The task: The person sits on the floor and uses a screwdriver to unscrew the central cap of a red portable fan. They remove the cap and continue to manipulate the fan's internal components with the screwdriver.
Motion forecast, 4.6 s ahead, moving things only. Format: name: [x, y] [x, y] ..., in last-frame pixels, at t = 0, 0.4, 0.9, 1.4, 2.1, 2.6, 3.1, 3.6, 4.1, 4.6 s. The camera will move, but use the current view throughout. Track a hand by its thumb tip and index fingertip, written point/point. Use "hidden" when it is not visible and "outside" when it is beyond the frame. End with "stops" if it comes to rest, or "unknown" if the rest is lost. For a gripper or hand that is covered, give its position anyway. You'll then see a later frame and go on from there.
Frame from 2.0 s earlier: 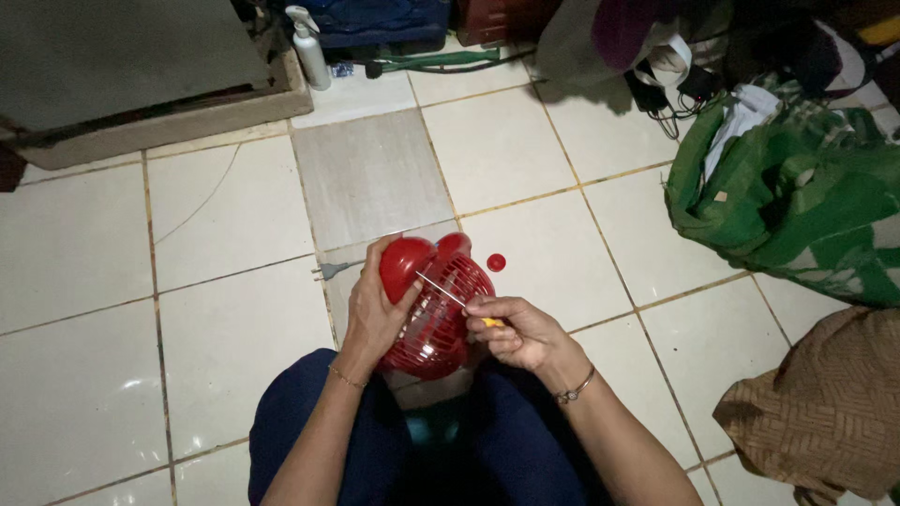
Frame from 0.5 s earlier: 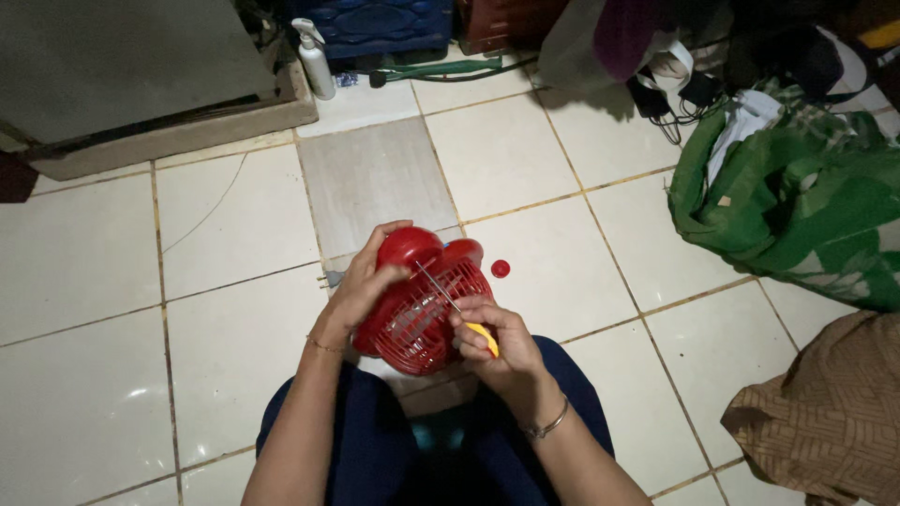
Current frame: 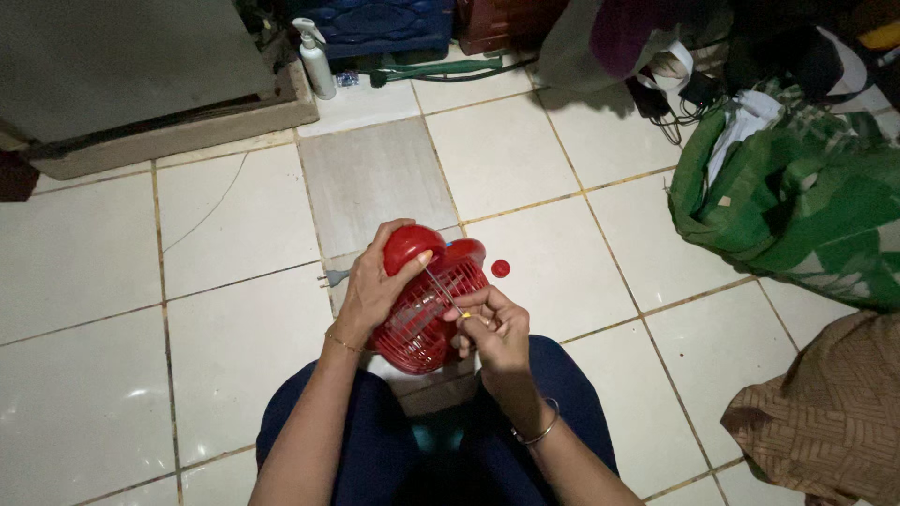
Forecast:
yellow and red screwdriver: [458, 309] [451, 297] [446, 300] [452, 311] [451, 299] [440, 293] [449, 300] stops
left hand: [430, 256]/[414, 226] [425, 252]/[417, 218] [406, 265]/[421, 217] [427, 259]/[423, 224] [422, 263]/[421, 221] [415, 262]/[419, 217] [414, 259]/[418, 214] [409, 258]/[417, 213] [419, 264]/[416, 216] [419, 248]/[419, 215]
right hand: [462, 314]/[457, 304] [456, 315]/[451, 298] [453, 297]/[447, 292] [457, 306]/[449, 295] [462, 298]/[445, 296] [445, 305]/[442, 296] [457, 294]/[444, 289] [439, 294]/[435, 291] [462, 296]/[447, 294] [452, 299]/[451, 289]

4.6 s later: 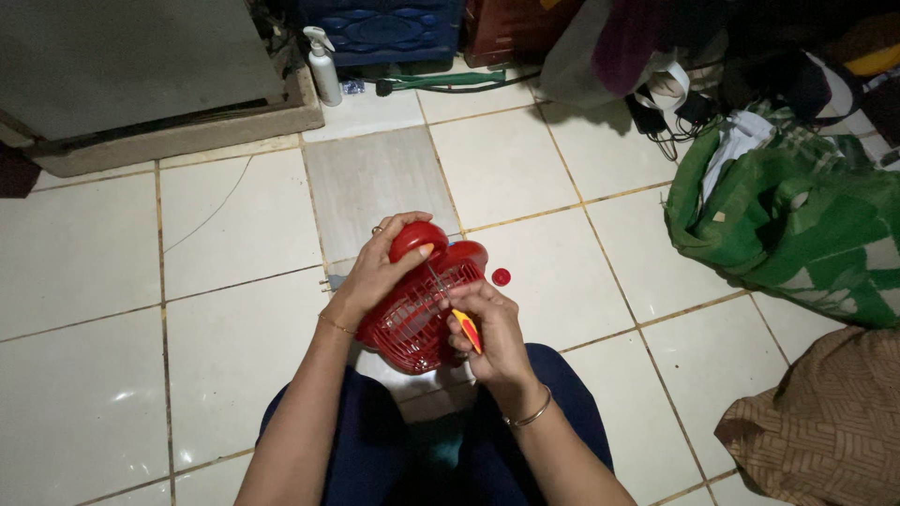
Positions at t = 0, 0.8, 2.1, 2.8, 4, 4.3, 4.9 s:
yellow and red screwdriver: [451, 305] [442, 285] [450, 290] [448, 287] [442, 284] [443, 289] [426, 269]
left hand: [428, 252]/[428, 220] [397, 216]/[421, 215] [412, 225]/[419, 216] [413, 227]/[422, 216] [414, 257]/[422, 213] [414, 253]/[409, 208] [411, 240]/[406, 199]
right hand: [459, 302]/[458, 292] [445, 289]/[437, 279] [453, 285]/[443, 277] [447, 286]/[438, 276] [444, 285]/[438, 292] [447, 283]/[438, 286] [431, 279]/[425, 263]

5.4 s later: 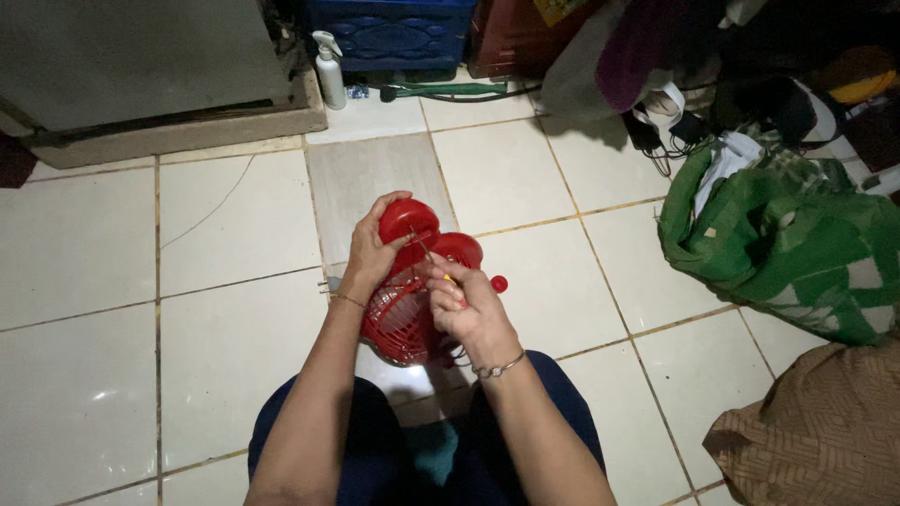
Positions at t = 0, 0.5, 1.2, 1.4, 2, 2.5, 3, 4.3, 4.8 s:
red portable fan: [415, 290] [415, 287] [416, 293] [418, 294] [420, 298] [422, 298] [422, 302] [427, 307] [417, 311]
yellow and red screwdriver: [442, 271] [429, 265] [438, 274] [435, 275] [443, 271] [439, 265] [437, 255] [448, 280] [452, 291]
left hand: [413, 236]/[410, 196] [413, 238]/[410, 196] [415, 240]/[412, 198] [416, 240]/[410, 200] [423, 243]/[415, 204] [425, 234]/[415, 203] [417, 245]/[414, 207] [422, 251]/[417, 213] [399, 250]/[390, 218]
right hand: [439, 261]/[431, 253] [432, 304]/[429, 263] [437, 261]/[429, 261] [435, 266]/[431, 263] [445, 262]/[440, 260] [440, 268]/[436, 250] [438, 257]/[432, 251] [452, 272]/[442, 269] [450, 290]/[449, 278]

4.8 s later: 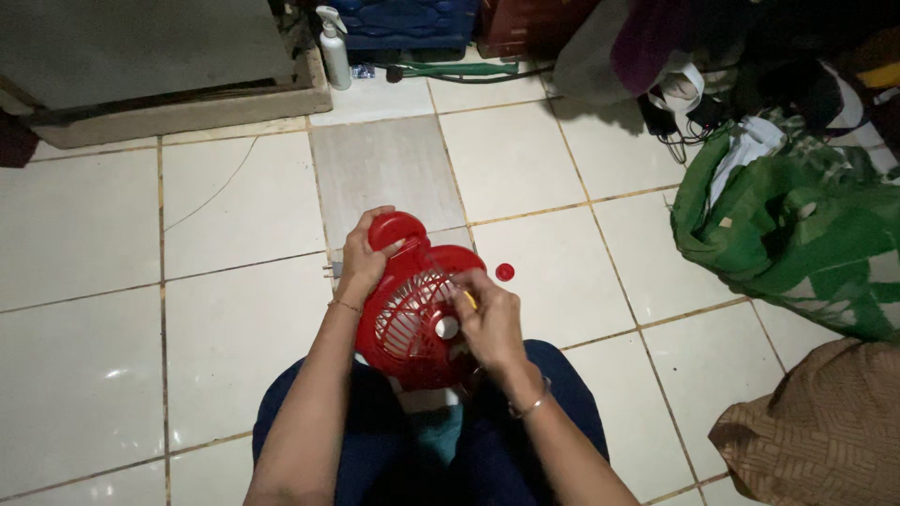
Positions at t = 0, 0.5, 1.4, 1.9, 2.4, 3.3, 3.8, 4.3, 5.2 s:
yellow and red screwdriver: [458, 290] [429, 276] [404, 254] [402, 252] [415, 259] [439, 281] [439, 269] [450, 285] [447, 282]
left hand: [404, 243]/[395, 209] [391, 244]/[379, 212] [395, 247]/[385, 214] [395, 248]/[384, 215] [401, 251]/[392, 217] [413, 248]/[401, 210] [424, 244]/[410, 209] [424, 251]/[412, 210] [425, 240]/[417, 209]
right hand: [457, 289]/[456, 276] [434, 277]/[422, 263] [414, 258]/[408, 255] [412, 250]/[406, 250] [422, 258]/[420, 260] [442, 271]/[434, 277] [450, 296]/[441, 264] [455, 277]/[443, 279] [457, 312]/[446, 277]

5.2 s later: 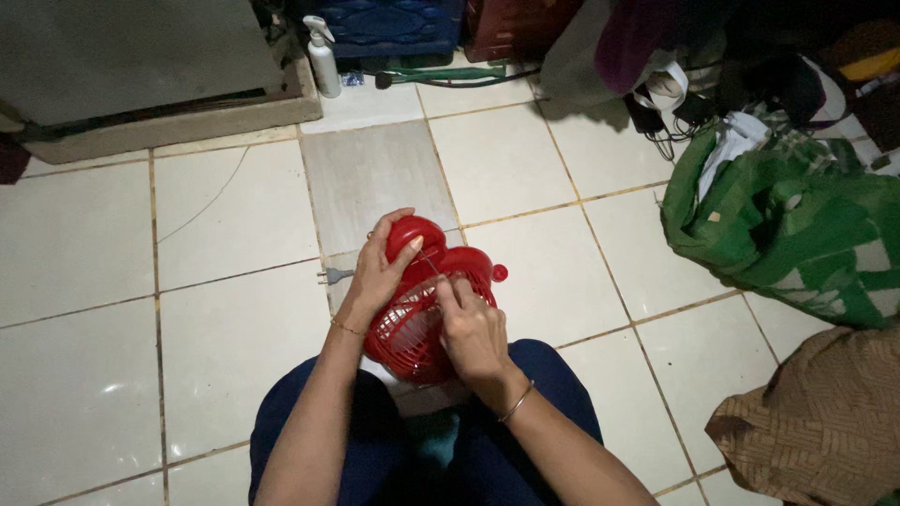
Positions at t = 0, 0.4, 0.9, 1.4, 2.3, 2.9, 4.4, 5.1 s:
yellow and red screwdriver: [443, 282] [453, 289] [446, 287] [442, 279] [439, 273] [442, 280] [430, 263] [461, 280]
right hand: [453, 312]/[442, 277] [457, 281]/[451, 280] [445, 295]/[447, 263] [444, 284]/[436, 284] [441, 274]/[437, 271] [445, 272]/[436, 266] [435, 260]/[432, 265] [460, 276]/[457, 287]

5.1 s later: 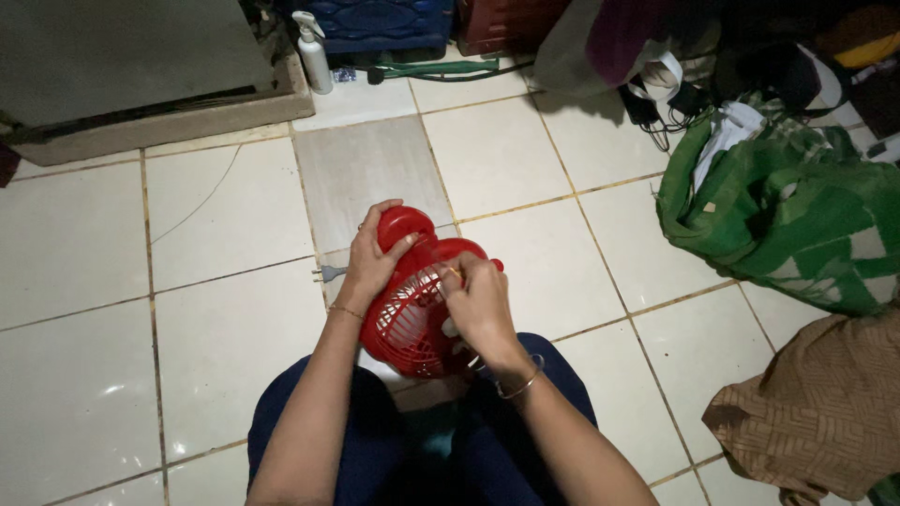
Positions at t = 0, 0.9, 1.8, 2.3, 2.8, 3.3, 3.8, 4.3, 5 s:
red portable fan: [419, 298] [413, 296] [408, 299] [411, 300] [411, 301] [410, 292] [412, 289] [414, 290] [416, 276]
yellow and red screwdriver: [450, 273] [425, 253] [418, 244] [409, 239] [420, 250] [428, 256] [426, 259] [432, 263] [481, 276]
left hand: [416, 238]/[403, 202] [385, 210]/[394, 198] [377, 211]/[388, 200] [382, 215]/[394, 203] [385, 218]/[394, 202] [396, 241]/[386, 195] [391, 243]/[389, 195] [394, 245]/[394, 197] [400, 217]/[390, 190]
right hand: [449, 268]/[446, 279] [432, 260]/[428, 259] [427, 256]/[423, 256] [419, 259]/[418, 252] [426, 253]/[421, 256] [436, 267]/[434, 253] [430, 260]/[426, 262] [438, 265]/[430, 263] [477, 273]/[473, 262]

